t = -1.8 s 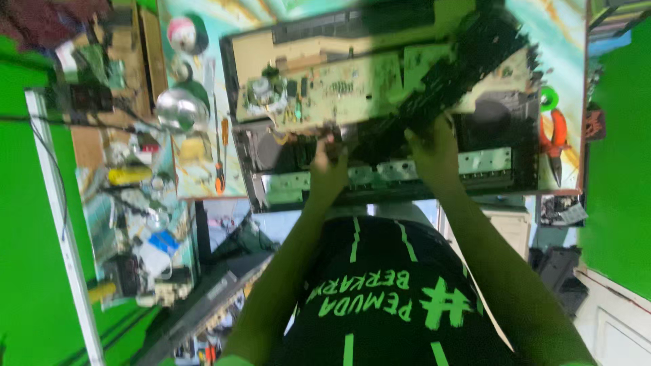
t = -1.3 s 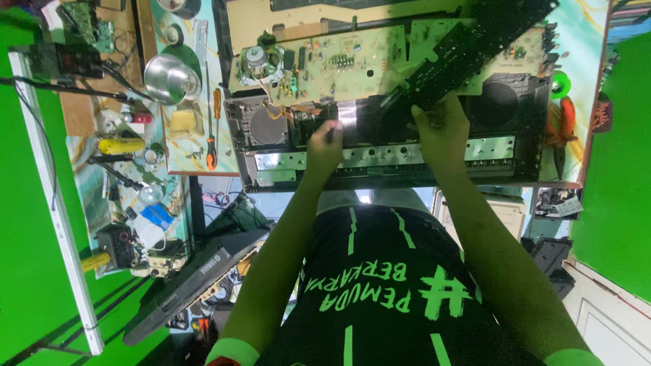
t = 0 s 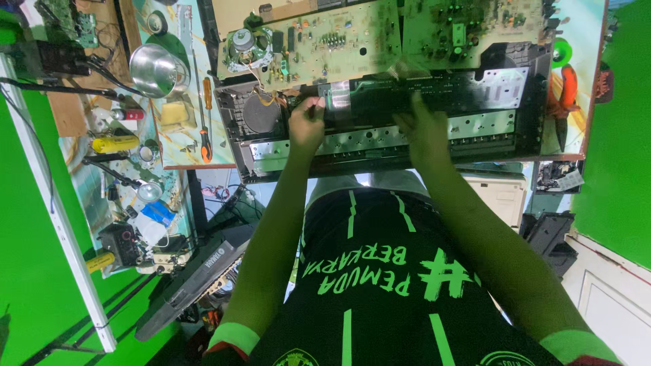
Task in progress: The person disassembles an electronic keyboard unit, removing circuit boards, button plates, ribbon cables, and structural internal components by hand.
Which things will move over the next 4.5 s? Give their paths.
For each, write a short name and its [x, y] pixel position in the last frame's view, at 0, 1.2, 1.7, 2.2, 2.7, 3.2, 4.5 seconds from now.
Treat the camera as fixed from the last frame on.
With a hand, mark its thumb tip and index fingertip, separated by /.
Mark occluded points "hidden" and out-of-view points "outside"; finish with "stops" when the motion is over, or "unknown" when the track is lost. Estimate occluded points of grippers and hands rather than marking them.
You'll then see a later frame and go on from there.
long brown circuit board with ribbon cables: [427, 94] [391, 101] [391, 106] [389, 110] [388, 99] [384, 100] [380, 99]
left hand: [325, 90]/[324, 94] [294, 80]/[305, 94] [306, 96]/[298, 90] [308, 109]/[306, 101] [306, 107]/[304, 93] [308, 106]/[301, 99] [319, 95]/[283, 84]
right hand: [415, 84]/[411, 83] [479, 63]/[476, 76] [475, 81]/[474, 89] [471, 100]/[466, 92] [473, 102]/[464, 77] [462, 87]/[467, 70] [427, 94]/[477, 60]

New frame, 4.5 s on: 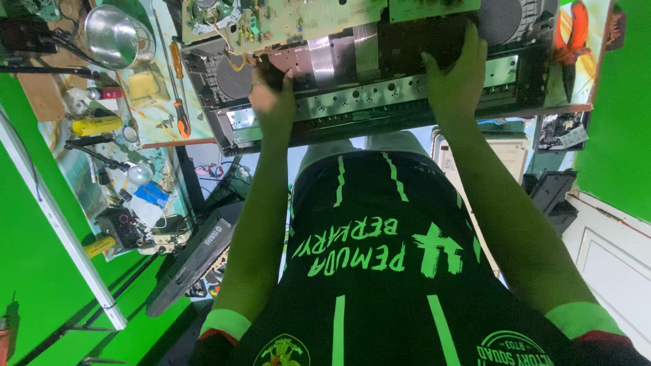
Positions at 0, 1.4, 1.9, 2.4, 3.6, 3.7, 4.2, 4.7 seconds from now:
left hand: [297, 55]/[256, 44] [326, 85]/[313, 82] [383, 87]/[383, 56] [369, 111]/[371, 92] [454, 67]/[432, 32] [450, 68]/[432, 29] [444, 68]/[433, 39] [438, 56]/[418, 30]
right hand: [419, 45]/outside [438, 58]/[457, 31] [433, 56]/[443, 34] [439, 61]/[461, 27] [435, 23]/[438, 12] [439, 28]/[438, 20] [444, 23]/[430, 27] [437, 37]/[435, 29]

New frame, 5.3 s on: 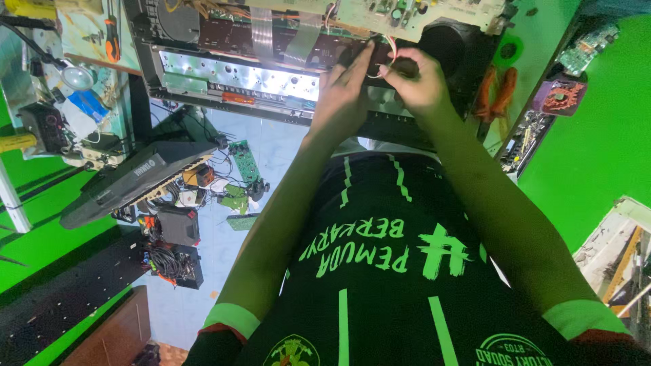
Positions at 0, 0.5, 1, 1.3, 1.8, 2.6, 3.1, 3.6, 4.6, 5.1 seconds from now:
left hand: [363, 88]/[371, 40] [333, 100]/[317, 82] [335, 87]/[327, 79] [332, 94]/[328, 78] [215, 47]/[206, 45] [218, 29]/[224, 19] [228, 33]/[222, 24] [226, 37]/[220, 27] [231, 38]/[218, 16] [237, 43]/[225, 21]
right hand: [383, 73]/[387, 60] [377, 66]/[390, 48] [381, 70]/[402, 51] [372, 79]/[391, 75] [372, 67]/[402, 56] [360, 57]/[394, 78] [369, 47]/[408, 50] [321, 66]/[340, 54] [305, 69]/[313, 38] [309, 64]/[309, 39]

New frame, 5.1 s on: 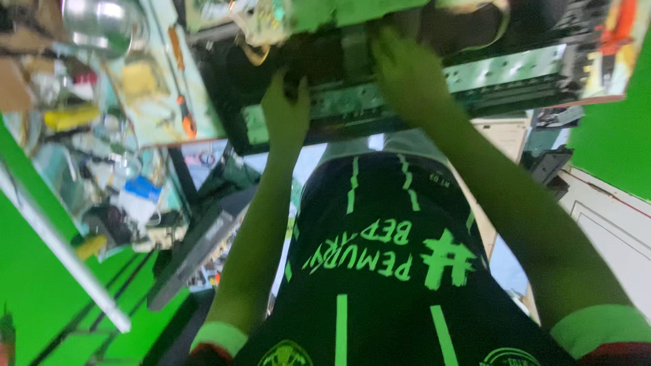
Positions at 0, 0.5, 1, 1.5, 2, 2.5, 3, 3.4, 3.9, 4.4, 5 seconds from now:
left hand: [308, 72]/[288, 56] [305, 70]/[280, 53] [305, 64]/[275, 51] [313, 56]/[276, 47] [319, 63]/[272, 52] [324, 60]/[271, 48] [325, 63]/[276, 44] [318, 65]/[282, 44] [318, 63]/[283, 41] [321, 64]/[274, 49] [318, 70]/[282, 56]
right hand: [383, 66]/[381, 40] [480, 51]/[483, 45] [470, 49]/[473, 41] [468, 51]/[482, 49] [451, 64]/[455, 24] [426, 65]/[432, 17] [444, 39]/[445, 17] [483, 53]/[469, 24] [471, 51]/[489, 5] [461, 52]/[482, 12] [491, 41]/[502, 10]

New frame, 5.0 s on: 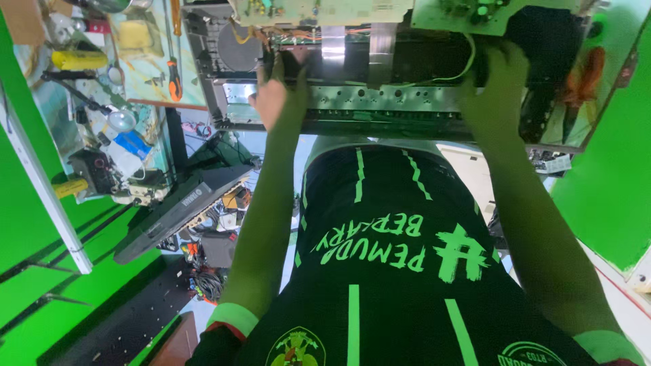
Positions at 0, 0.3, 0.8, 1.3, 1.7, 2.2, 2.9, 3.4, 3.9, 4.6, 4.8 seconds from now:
long brown circuit board with ribbon cables: [378, 59] [376, 62] [378, 54] [377, 54] [379, 55] [383, 56] [379, 63] [377, 64] [364, 61] [361, 69] [360, 68]
left hand: [307, 65]/[276, 44] [308, 84]/[293, 56] [299, 75]/[282, 54] [291, 72]/[276, 41] [289, 79]/[276, 48] [275, 69]/[276, 55] [278, 90]/[288, 69] [291, 68]/[298, 57] [289, 75]/[294, 65] [290, 69]/[297, 62] [295, 73]/[301, 52]
right hand: [469, 73]/[483, 46] [399, 97]/[404, 79] [303, 67]/[312, 47] [285, 37]/[293, 16] [286, 32]/[306, 35] [289, 40]/[307, 34] [296, 54]/[304, 52] [299, 51]/[308, 46] [325, 63]/[330, 51] [315, 73]/[328, 61] [309, 75]/[325, 61]

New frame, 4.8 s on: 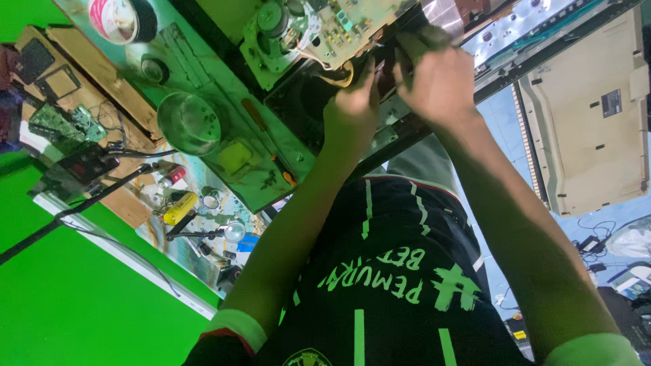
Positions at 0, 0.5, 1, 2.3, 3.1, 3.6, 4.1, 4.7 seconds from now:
long brown circuit board with ribbon cables: [453, 17] [452, 24] [434, 32] [436, 39] outside outside outside outside
left hand: [381, 79]/[373, 56] [389, 81]/[376, 44] [396, 87]/[392, 63] [395, 89]/[375, 32] [382, 47]/[381, 15] [376, 42]/[369, 24] [387, 63]/[380, 51] [392, 73]/[366, 59]
right hand: [396, 69]/[403, 44] [381, 59]/[389, 43] [387, 38]/[387, 30] [402, 60]/[402, 33] [401, 60]/[409, 59] [403, 82]/[410, 42] [411, 82]/[407, 47] [487, 37]/[483, 27]

